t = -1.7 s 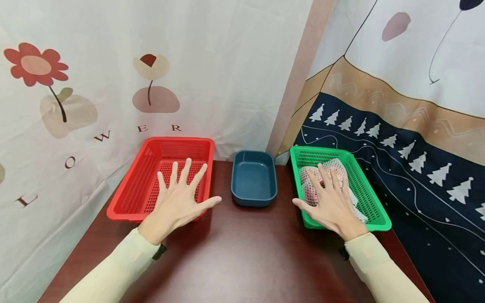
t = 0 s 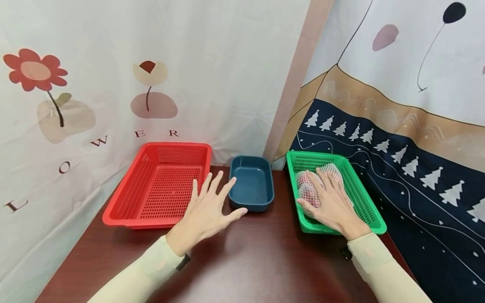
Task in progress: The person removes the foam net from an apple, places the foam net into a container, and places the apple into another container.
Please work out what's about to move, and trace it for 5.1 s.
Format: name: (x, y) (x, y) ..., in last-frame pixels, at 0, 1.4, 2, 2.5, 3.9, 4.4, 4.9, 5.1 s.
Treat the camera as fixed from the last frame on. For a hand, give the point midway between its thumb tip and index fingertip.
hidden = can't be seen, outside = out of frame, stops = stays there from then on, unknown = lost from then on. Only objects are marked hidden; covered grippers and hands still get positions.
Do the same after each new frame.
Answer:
left hand: (233, 194) (262, 198) (275, 204) (285, 206) (303, 205) stops
right hand: (297, 187) (302, 179) (301, 180) (299, 182) (298, 194) (298, 198) stops

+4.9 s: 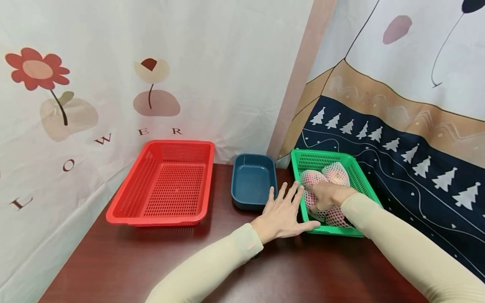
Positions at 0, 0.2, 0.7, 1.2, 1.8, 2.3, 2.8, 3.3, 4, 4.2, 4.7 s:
red apple: (311, 199) (310, 198) (311, 199) (312, 199) (314, 197) (315, 193) (318, 189) (318, 180) (317, 174) stops
white foam net: (311, 199) (310, 198) (310, 199) (311, 199) (312, 197) (313, 193) (315, 189) (315, 180) (313, 174) stops
right hand: (301, 200) (301, 200) (303, 200) (303, 199) (305, 197) (305, 193) (305, 188) (305, 179) (311, 172) (310, 173) (307, 171)

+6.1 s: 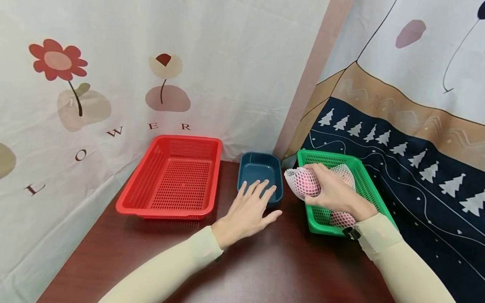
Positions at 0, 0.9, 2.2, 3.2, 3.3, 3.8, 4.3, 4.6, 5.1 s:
red apple: (307, 183) (291, 197) (270, 219) (262, 226) (262, 226) (261, 227) (262, 228) (263, 225) (265, 217)
white foam net: (303, 183) (287, 197) (267, 219) (260, 226) (260, 226) (259, 227) (259, 228) (260, 225) (263, 217)
left hand: (272, 200) (254, 203) (249, 213) (245, 218) (245, 218) (244, 217) (244, 217) (245, 217) (245, 213)
right hand: (297, 181) (280, 197) (260, 220) (252, 224) (251, 225) (251, 227) (252, 227) (252, 224) (255, 217)

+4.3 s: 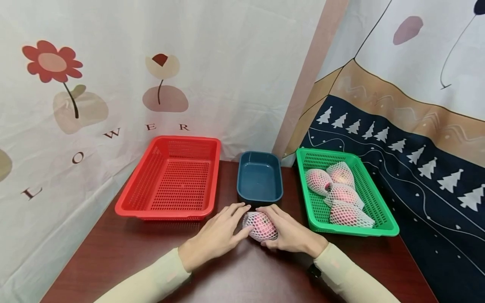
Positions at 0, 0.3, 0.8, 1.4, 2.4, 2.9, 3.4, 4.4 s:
red apple: (262, 227) (263, 224) (265, 217) (266, 210) (262, 210) (258, 213) (257, 212) (248, 204)
white foam net: (260, 227) (261, 224) (263, 217) (264, 210) (266, 211) (266, 213) (267, 212) (268, 204)
left hand: (245, 217) (245, 216) (245, 213) (243, 206) (253, 212) (256, 214) (257, 212) (249, 204)
right hand: (252, 226) (253, 224) (255, 217) (256, 211) (255, 210) (252, 207) (254, 205) (261, 198)

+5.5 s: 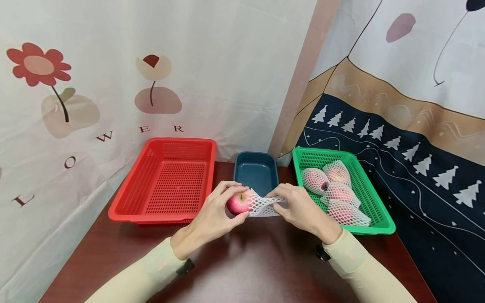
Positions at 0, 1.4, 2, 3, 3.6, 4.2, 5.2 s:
white foam net: (264, 205) (268, 183) (262, 170) (253, 158) (248, 163) (246, 172) (246, 177)
right hand: (262, 203) (264, 175) (258, 162) (251, 155) (248, 161) (246, 175) (244, 186)

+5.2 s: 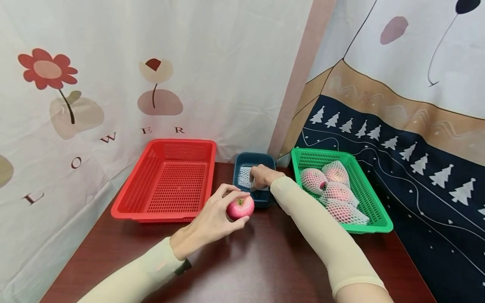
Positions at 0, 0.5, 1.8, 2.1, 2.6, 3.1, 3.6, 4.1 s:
red apple: (240, 207) (241, 205) (232, 192) (227, 186) (218, 175) (209, 164) (201, 156) (198, 154)
left hand: (242, 208) (243, 207) (233, 194) (228, 186) (218, 173) (207, 164) (198, 156) (194, 153)
right hand: (244, 186) (245, 184) (247, 176) (250, 177) (254, 176) (260, 176) (267, 175) (277, 174)

